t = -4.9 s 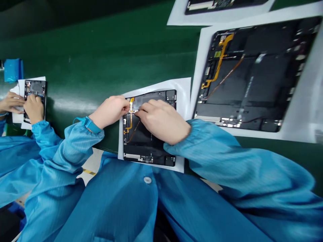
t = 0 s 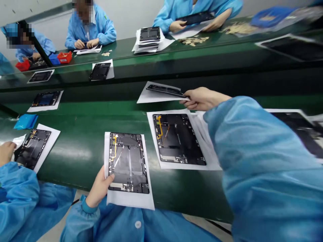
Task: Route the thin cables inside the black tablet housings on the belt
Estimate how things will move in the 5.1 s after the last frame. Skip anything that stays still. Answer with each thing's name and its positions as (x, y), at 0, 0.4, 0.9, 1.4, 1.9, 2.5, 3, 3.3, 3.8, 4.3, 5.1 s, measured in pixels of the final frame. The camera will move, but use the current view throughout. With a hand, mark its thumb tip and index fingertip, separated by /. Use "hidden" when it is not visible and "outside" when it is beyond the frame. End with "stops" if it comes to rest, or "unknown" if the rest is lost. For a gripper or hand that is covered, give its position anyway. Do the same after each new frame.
black tablet housing on white foam sheet: (128, 162) (128, 162) (137, 167) stops
black tablet housing on white foam sheet: hidden (181, 135) (184, 141) stops
left hand: (115, 174)/(114, 164) (116, 174)/(115, 164) (118, 176)/(111, 173) (113, 162)/(111, 162) (113, 159)/(115, 158) (115, 154)/(114, 154) (115, 154)/(115, 150) (117, 151)/(118, 152) (117, 151)/(120, 152) (117, 151)/(120, 152) (123, 151)/(124, 153)

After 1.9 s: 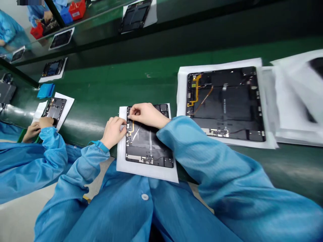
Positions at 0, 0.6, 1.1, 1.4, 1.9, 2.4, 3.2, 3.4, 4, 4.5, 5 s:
left hand: (123, 127)/(125, 126) (126, 122)/(125, 122) (126, 121)/(126, 118) (129, 119)/(130, 120) (129, 119)/(131, 120) (129, 119)/(131, 120) (135, 118)/(136, 121) (137, 118)/(137, 120) (119, 127)/(121, 128) (122, 133)/(120, 116) (126, 136)/(125, 138)
right hand: (130, 117)/(131, 117) (132, 117)/(126, 117) (140, 121)/(139, 123) (142, 122)/(142, 124) (142, 122)/(141, 124) (142, 121)/(142, 123) (144, 122)/(144, 125) (145, 122)/(145, 125) (144, 122)/(142, 124) (132, 136)/(132, 140) (134, 131)/(130, 132)

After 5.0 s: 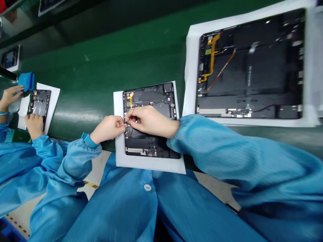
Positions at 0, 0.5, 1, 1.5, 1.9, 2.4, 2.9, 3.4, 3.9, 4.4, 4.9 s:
left hand: (122, 128)/(121, 131) (124, 128)/(122, 129) (124, 128)/(122, 129) (123, 123)/(122, 123) (125, 120)/(121, 120) (125, 115)/(123, 114) (126, 113)/(123, 113) (125, 113)/(122, 113) (126, 113)/(122, 113) (124, 112)/(121, 113) (122, 107)/(124, 108)
right hand: (130, 121)/(126, 124) (128, 122)/(125, 125) (129, 116)/(125, 120) (128, 114)/(124, 118) (127, 108)/(124, 111) (129, 107)/(124, 107) (131, 109)/(126, 111) (128, 107)/(124, 110) (132, 109)/(129, 112) (137, 109)/(136, 112) (140, 108)/(138, 112)

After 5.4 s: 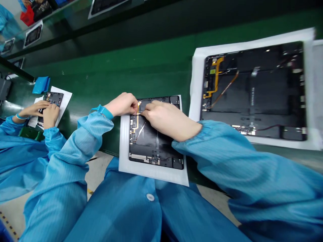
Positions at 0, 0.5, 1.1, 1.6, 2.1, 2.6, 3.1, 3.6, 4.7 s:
black tablet housing on white foam sheet: (156, 132) (156, 132) (156, 132) (158, 131) (93, 99) (54, 104) stops
black tablet housing on white foam sheet: hidden hidden hidden hidden hidden hidden outside outside (154, 143)
left hand: (134, 113)/(134, 114) (133, 112)/(134, 115) (119, 142)/(115, 144) (129, 147)/(127, 150) (76, 113)/(73, 116) (158, 104)/(160, 101) (160, 110)/(160, 106) (161, 110)/(160, 109) (130, 150)/(127, 145)
right hand: (148, 114)/(147, 118) (149, 114)/(148, 119) (155, 123)/(149, 124) (154, 137)/(146, 135) (149, 132)/(143, 131) (192, 78)/(183, 77) outside outside (151, 140)/(154, 142)

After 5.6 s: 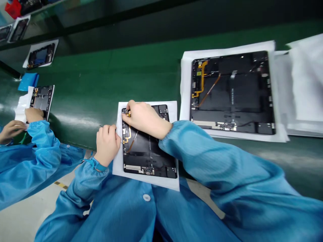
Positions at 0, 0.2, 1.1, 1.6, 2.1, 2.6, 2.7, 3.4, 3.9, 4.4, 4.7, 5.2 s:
left hand: (114, 135)/(116, 130) (114, 135)/(117, 132) (120, 126)/(119, 128) (121, 126)/(119, 128) (120, 125)/(119, 127) (123, 122)/(124, 124) (124, 121)/(125, 123) (125, 121)/(126, 124) (123, 124)/(123, 125) (123, 127)/(123, 124) stops
right hand: (125, 113)/(127, 111) (126, 114)/(125, 114) (128, 120)/(123, 123) (129, 122)/(123, 123) (127, 120)/(123, 122) (137, 129)/(135, 131) (138, 129)/(136, 131) (140, 126)/(137, 127) (138, 124)/(135, 126) (138, 124)/(133, 125) (136, 124)/(132, 125) (134, 125)/(132, 127)

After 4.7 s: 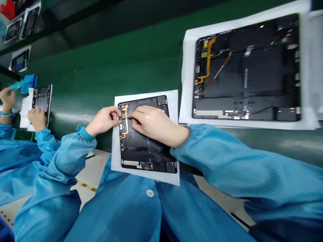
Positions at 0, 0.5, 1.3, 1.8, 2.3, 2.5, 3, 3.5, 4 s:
left hand: (120, 123)/(120, 119) (121, 124)/(119, 119) (122, 117)/(123, 121) (126, 117)/(127, 121) (131, 117)/(132, 119) (132, 116)/(133, 119) (118, 125)/(123, 123) (120, 140)/(126, 131) (119, 141)/(119, 143)
right hand: (133, 119)/(130, 120) (131, 120)/(130, 122) (136, 121)/(136, 123) (140, 121)/(140, 125) (142, 122)/(141, 125) (143, 120)/(143, 124) (147, 112)/(141, 114) (127, 140)/(127, 144) (127, 133)/(124, 137)

